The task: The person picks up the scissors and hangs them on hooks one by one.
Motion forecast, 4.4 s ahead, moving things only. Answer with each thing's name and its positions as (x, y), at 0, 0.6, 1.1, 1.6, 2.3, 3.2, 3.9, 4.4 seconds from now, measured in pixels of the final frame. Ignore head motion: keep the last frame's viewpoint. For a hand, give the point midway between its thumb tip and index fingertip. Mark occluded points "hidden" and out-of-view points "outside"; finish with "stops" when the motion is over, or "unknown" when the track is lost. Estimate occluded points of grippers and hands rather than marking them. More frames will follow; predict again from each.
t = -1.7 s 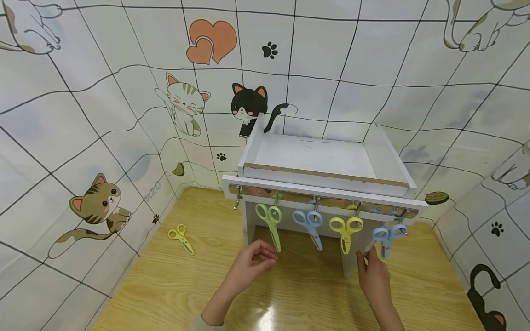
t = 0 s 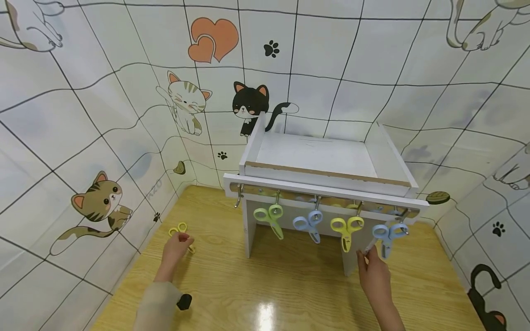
yellow scissors: (181, 235) (187, 233) (195, 233) (202, 210) (212, 202) (229, 214) (230, 214) (234, 212)
left hand: (193, 239) (189, 248) (193, 251) (209, 224) (225, 220) (237, 231) (239, 231) (244, 233)

